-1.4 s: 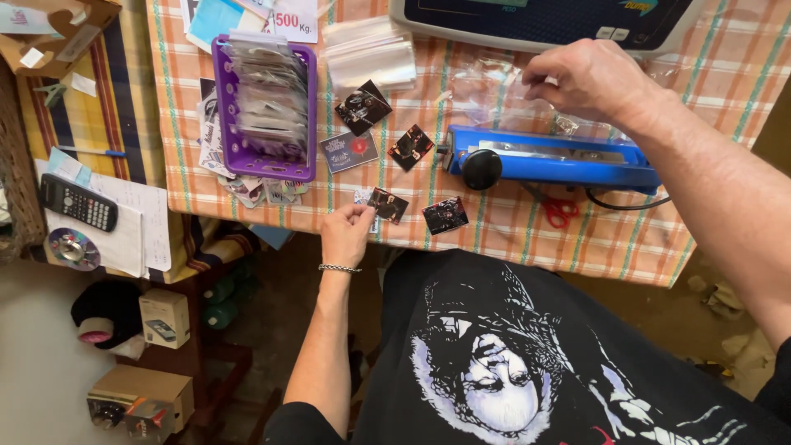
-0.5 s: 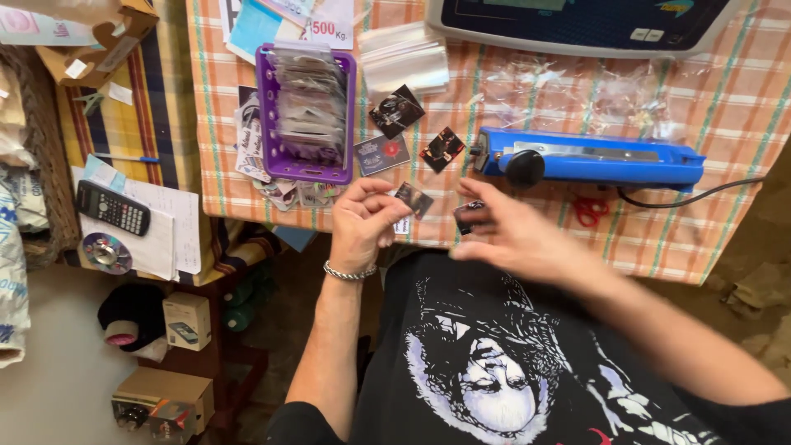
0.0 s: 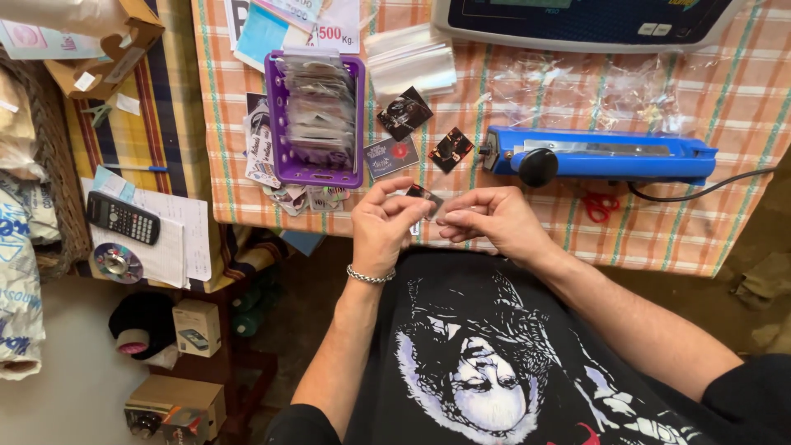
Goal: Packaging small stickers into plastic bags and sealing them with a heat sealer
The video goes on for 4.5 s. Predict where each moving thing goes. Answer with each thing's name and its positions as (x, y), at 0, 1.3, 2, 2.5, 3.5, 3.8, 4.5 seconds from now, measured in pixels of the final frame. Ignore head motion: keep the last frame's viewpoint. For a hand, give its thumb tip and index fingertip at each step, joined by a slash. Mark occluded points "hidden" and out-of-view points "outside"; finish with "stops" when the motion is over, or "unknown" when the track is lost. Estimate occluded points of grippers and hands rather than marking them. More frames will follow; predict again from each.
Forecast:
small dark portrait sticker: (424, 199) (441, 207) (461, 180) stops
crumpled clear plastic pieces: (630, 99) (630, 99) (615, 95) (664, 73) (635, 103) (675, 102) (702, 73)
left hand: (424, 205)/(411, 183) (433, 200)/(428, 204) (497, 86)/(503, 87) (507, 66)/(508, 39) (604, 113)/(617, 82) (591, 97)/(585, 102) (626, 102)/(648, 102)
right hand: (448, 217)/(442, 208) (700, 156)/(682, 160) (591, 109)/(586, 105) (666, 94)/(675, 61) (658, 118)/(672, 79) (712, 93)/(700, 95) (700, 108)/(692, 104)

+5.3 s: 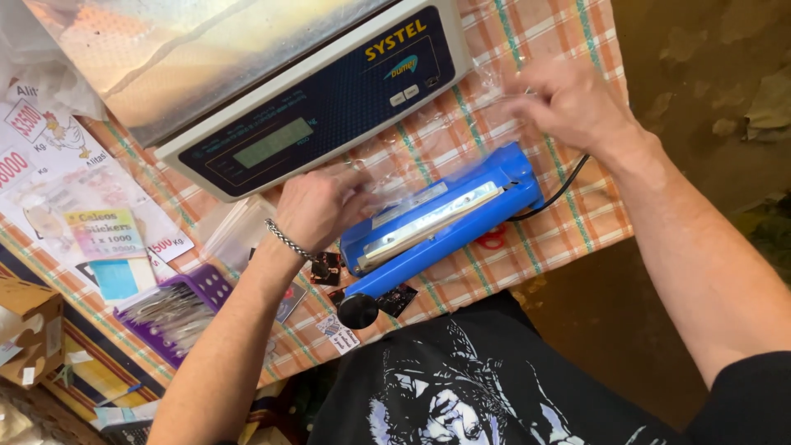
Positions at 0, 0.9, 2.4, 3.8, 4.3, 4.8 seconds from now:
crumpled clear plastic pieces: (492, 93) (484, 94) (494, 109) (438, 137) (460, 132) (460, 132)
left hand: (377, 194)/(364, 186) (347, 204)/(347, 177) (270, 329)/(265, 321) (297, 343)/(292, 334) (305, 339)/(301, 330) (295, 342)/(285, 336)
right hand: (502, 106)/(511, 111) (515, 108)/(497, 105) (518, 120)/(517, 116) (434, 160)/(436, 155) (459, 174)/(438, 112) (519, 161)/(524, 135)

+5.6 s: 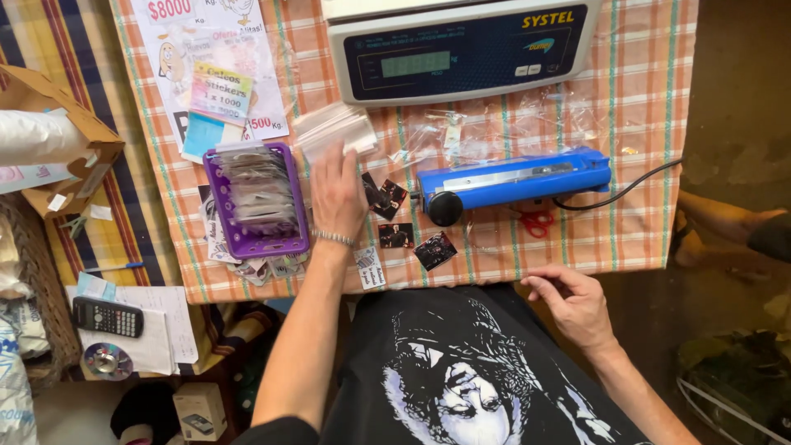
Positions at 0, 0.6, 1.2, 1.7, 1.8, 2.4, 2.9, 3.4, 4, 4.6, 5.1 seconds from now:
larger black picture sticker: (370, 190) (361, 192) (364, 276) (343, 264) (332, 257) (188, 238) hidden hidden hidden hidden hidden
grey sticker with red flower: (340, 213) (340, 213) (340, 213) (340, 213) (340, 213) (340, 213) (340, 213) (340, 213) (340, 213) (340, 213) (355, 207)
small clear plastic bag: hidden hidden hidden hidden hidden hidden hidden hidden (410, 323) (476, 294) (469, 289)
clear plastic bag: hidden hidden hidden hidden hidden hidden hidden hidden (411, 328) (466, 274) (510, 240)
left hand: (348, 170)/(356, 153) (368, 203)/(359, 191) (369, 261)/(371, 259) (268, 227)/(275, 228) (267, 231)/(270, 233) (267, 229)/(268, 234) (357, 175)/(359, 164) (364, 163)/(350, 166) (401, 298)/(412, 297) (430, 301)/(420, 300) (342, 217)/(345, 194)
right hand: (530, 279)/(524, 270) (506, 287)/(499, 280) (396, 268)/(397, 269) (384, 254)/(384, 261) (377, 251)/(378, 257) (264, 212)/(272, 199) (438, 309)/(435, 306) (481, 283)/(476, 281) (433, 328)/(408, 253) (494, 283)/(482, 280) (605, 247)/(604, 245)

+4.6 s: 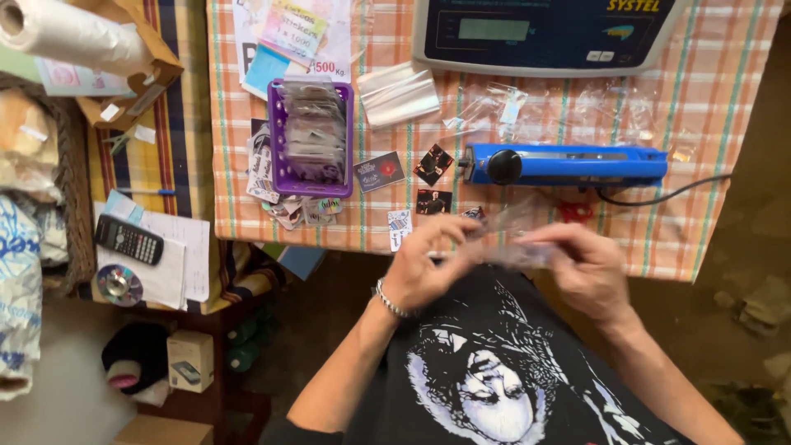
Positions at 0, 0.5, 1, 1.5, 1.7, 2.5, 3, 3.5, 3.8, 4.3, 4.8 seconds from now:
grey sticker with red flower: (378, 172) (395, 169) (426, 208) (485, 237) (482, 245) (481, 259) (483, 220) (418, 179) (405, 193) (405, 174) (387, 155)
small clear plastic bag: (519, 251) (509, 249) (501, 247) (493, 245) (490, 254) (485, 266) (494, 241) (537, 254) (535, 268) (531, 270) (527, 267)
clear plastic bag: (517, 225) (551, 215) stops
left hand: (471, 251)/(463, 248) (382, 175)/(390, 152) (412, 198)/(399, 193) (452, 224)/(453, 222) (457, 241)/(450, 231) (470, 244)/(466, 239) (475, 200)/(473, 198) (400, 175)/(400, 187) (391, 188)/(383, 184) (391, 180)/(392, 196) (431, 204)/(421, 180)
right hand: (537, 245)/(527, 239) (639, 245)/(638, 244) (693, 230)/(710, 219) (508, 247)/(506, 224) (505, 246)/(509, 229) (485, 278)/(482, 251) (498, 254)/(492, 228) (544, 271)/(544, 249) (542, 282)/(542, 261) (543, 285)/(542, 263) (536, 281)/(535, 261)

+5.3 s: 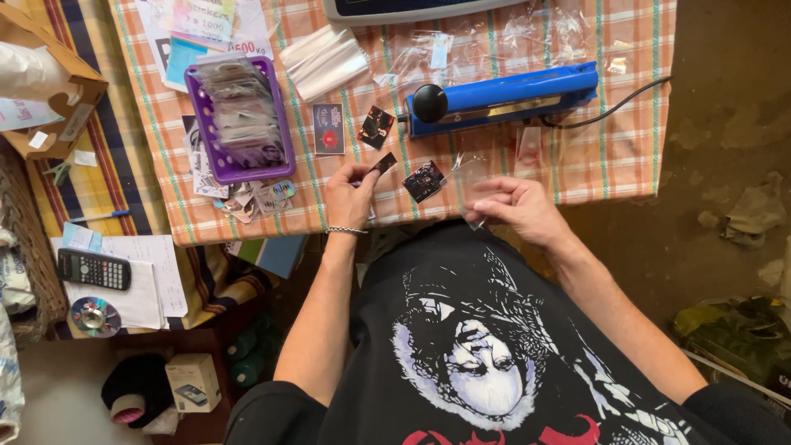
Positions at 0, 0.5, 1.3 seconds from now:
small dark portrait sticker: (383, 164) (390, 146) (387, 146)
left hand: (380, 173)/(375, 169) (419, 181)/(399, 163) (419, 176)/(408, 151)

